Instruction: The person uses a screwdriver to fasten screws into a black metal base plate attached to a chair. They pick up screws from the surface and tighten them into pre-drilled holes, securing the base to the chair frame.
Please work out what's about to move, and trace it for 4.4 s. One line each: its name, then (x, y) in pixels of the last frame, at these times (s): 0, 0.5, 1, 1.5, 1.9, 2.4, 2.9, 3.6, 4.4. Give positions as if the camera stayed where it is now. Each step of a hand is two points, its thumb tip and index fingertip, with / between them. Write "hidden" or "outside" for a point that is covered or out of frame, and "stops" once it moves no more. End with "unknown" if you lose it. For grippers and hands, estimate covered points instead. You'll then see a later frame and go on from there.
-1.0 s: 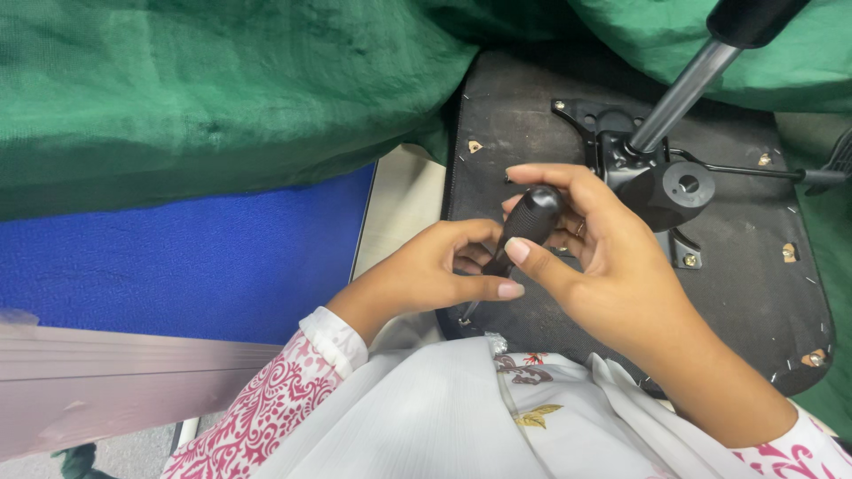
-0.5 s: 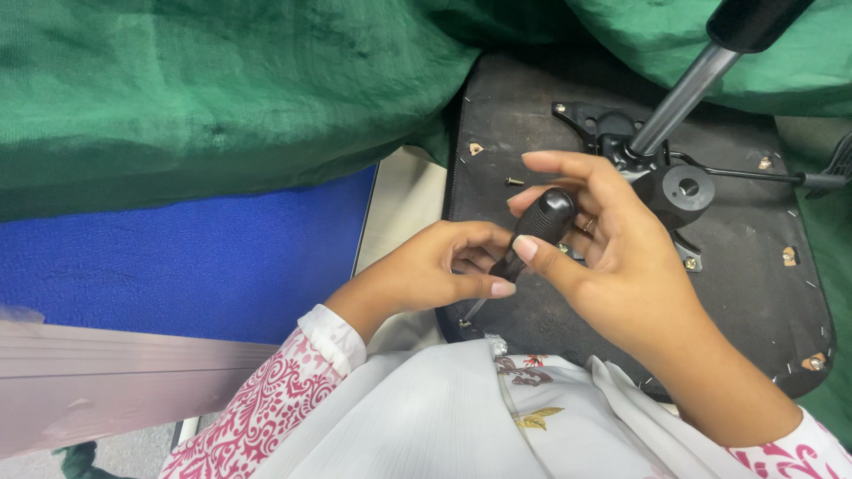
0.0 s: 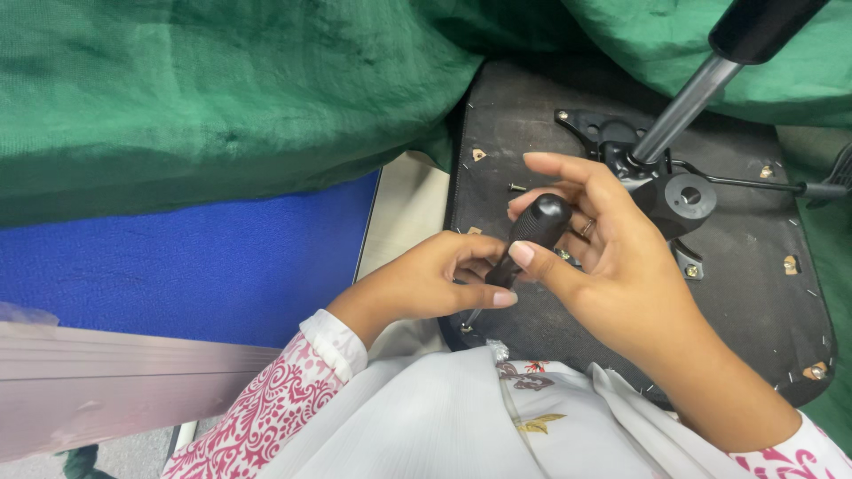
black-handled screwdriver: (516, 255) (512, 254) (523, 252) (631, 202) (672, 196) (641, 216) (627, 225) (624, 232) (622, 234)
silver screw: (466, 329) (465, 332) (465, 324) (467, 316) stops
left hand: (519, 305)/(521, 275) (509, 305)/(515, 266) (494, 321)/(514, 260) (462, 333)/(471, 314) (466, 325)/(473, 311) (473, 331)/(464, 310) (471, 333)/(469, 308) (472, 333)/(477, 315) (470, 333)/(482, 313)
right hand: (514, 253)/(526, 167) (522, 240)/(524, 174) (504, 254)/(525, 214) (629, 186)/(651, 159) (697, 179)/(718, 158) (658, 200)/(675, 180) (643, 207)/(656, 189) (638, 216)/(652, 195) (635, 220)/(650, 198)

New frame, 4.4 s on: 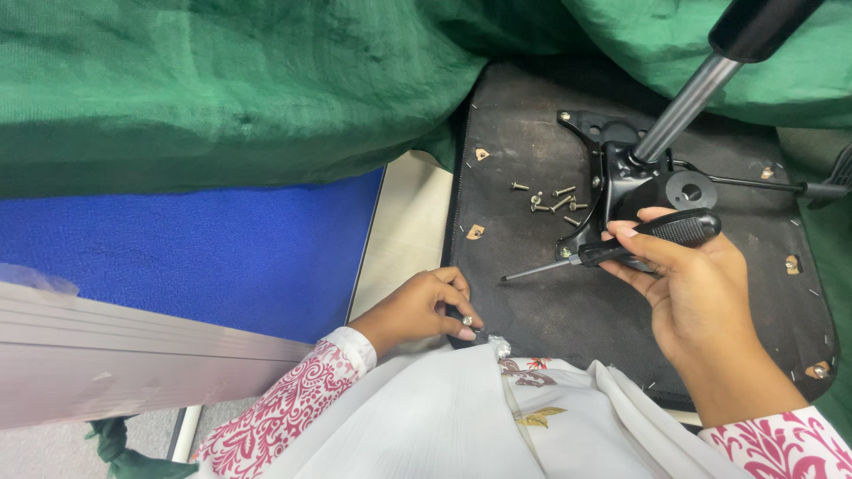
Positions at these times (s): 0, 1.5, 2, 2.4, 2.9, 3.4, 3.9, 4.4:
black-handled screwdriver: (620, 246) (709, 222) (627, 200) (627, 198) (617, 197) (606, 195) (593, 197) (595, 209)
silver screw: (467, 321) (513, 219) (541, 216) (541, 216) (541, 216) (541, 216) hidden hidden
left hand: (470, 342)/(483, 323) (521, 224)/(511, 208) (517, 220)/(522, 206) (518, 214)/(525, 202) (521, 209)/(528, 197) (539, 209)/(549, 186) (574, 234)/(588, 205) (572, 239)/(577, 221)
right hand: (633, 232)/(647, 211) (696, 218)/(739, 194) (604, 205)/(626, 179) (602, 204)/(623, 177) (590, 205)/(610, 175) (581, 206)/(598, 177) (574, 210)/(582, 183) (564, 212)/(587, 176)

